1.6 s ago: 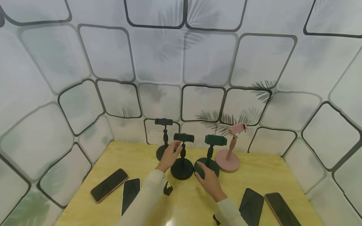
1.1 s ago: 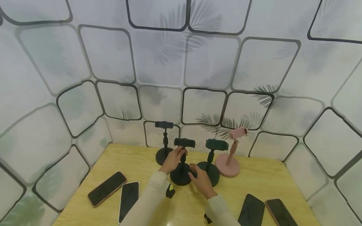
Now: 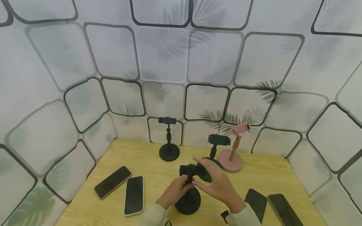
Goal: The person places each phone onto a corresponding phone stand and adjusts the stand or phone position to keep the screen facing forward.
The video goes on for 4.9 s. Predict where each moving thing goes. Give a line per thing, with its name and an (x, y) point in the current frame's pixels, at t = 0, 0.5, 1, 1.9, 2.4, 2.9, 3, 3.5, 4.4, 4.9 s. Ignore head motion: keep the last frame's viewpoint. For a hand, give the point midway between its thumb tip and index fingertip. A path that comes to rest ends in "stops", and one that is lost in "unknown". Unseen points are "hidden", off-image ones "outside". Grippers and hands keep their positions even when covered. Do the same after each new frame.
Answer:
black phone: (255, 206) (255, 206) (255, 206) (255, 206) (255, 206) (255, 206) (255, 206) (246, 206) (244, 202) (244, 202)
left hand: (195, 183) (198, 188) stops
right hand: (193, 170) (184, 174) (185, 174) (194, 172) (231, 174) (243, 189) (244, 191) (245, 194) (245, 202) (246, 206)

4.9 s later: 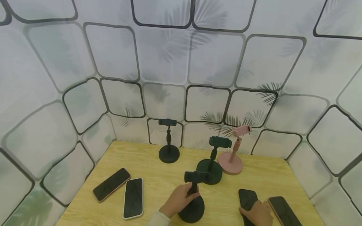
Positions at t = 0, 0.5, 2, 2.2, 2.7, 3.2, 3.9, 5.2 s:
black phone: (249, 208) (249, 206) (248, 201) (245, 198) (238, 188) (228, 177) (200, 176) (201, 171)
right hand: (246, 209) (247, 206) (246, 203) (242, 198) (236, 185) (227, 175) (204, 171) (201, 171)

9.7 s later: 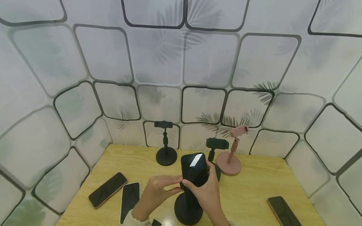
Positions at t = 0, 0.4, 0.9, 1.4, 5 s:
black phone stand: (188, 206) (188, 208) (189, 209) (188, 210) (180, 167)
black phone: (194, 179) (195, 180) (195, 180) (196, 180) (180, 141)
left hand: (182, 184) (181, 184) (181, 182) (183, 183) (182, 154)
right hand: (193, 169) (194, 169) (194, 169) (196, 169) (278, 211)

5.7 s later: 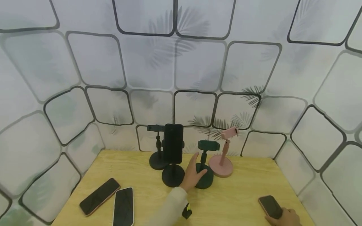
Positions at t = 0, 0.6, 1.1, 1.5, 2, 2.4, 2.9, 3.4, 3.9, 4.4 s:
dark green phone stand: (203, 164) (204, 167) (205, 179) (205, 190) (205, 195) stops
phone in pink case: (273, 210) (273, 210) (273, 211) (272, 210) (271, 207) (267, 209) (267, 209) (265, 204) (260, 195) (254, 183)
left hand: (201, 160) (208, 159) (209, 171) (210, 181) (211, 186) stops

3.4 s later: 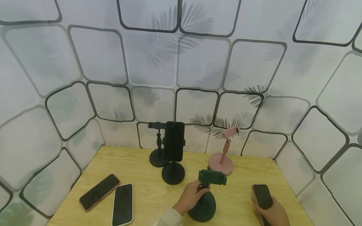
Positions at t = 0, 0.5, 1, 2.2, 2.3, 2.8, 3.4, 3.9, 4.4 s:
phone in pink case: (264, 203) (259, 195) (255, 183) (221, 180) (219, 178) (217, 178) (215, 177) stops
right hand: (261, 202) (253, 191) (249, 176) (218, 172) (216, 172) (213, 170) stops

